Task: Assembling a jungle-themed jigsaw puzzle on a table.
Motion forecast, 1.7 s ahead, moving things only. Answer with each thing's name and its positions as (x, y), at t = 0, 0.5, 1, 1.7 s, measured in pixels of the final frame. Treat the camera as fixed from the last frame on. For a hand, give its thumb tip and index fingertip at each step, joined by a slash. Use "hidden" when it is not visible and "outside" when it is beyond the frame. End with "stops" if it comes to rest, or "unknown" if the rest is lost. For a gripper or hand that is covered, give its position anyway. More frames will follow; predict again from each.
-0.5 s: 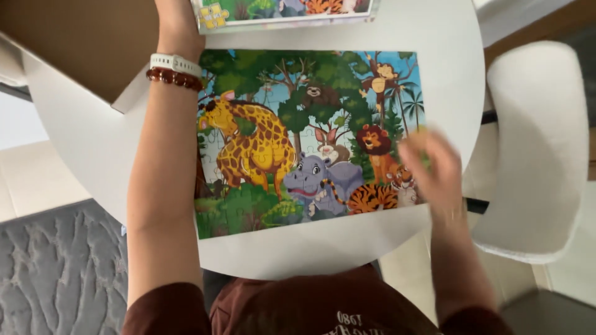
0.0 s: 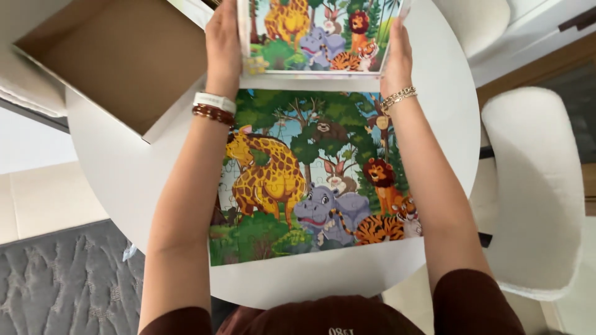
jungle puzzle box lid: (319, 33) (320, 5) outside (322, 4)
left hand: (227, 1)/(244, 17) (249, 15)/outside (251, 28)/outside (267, 83)/(281, 49)
right hand: (397, 25)/(389, 15) (390, 9)/(383, 1) (384, 7)/(384, 3) (377, 102)/(398, 68)

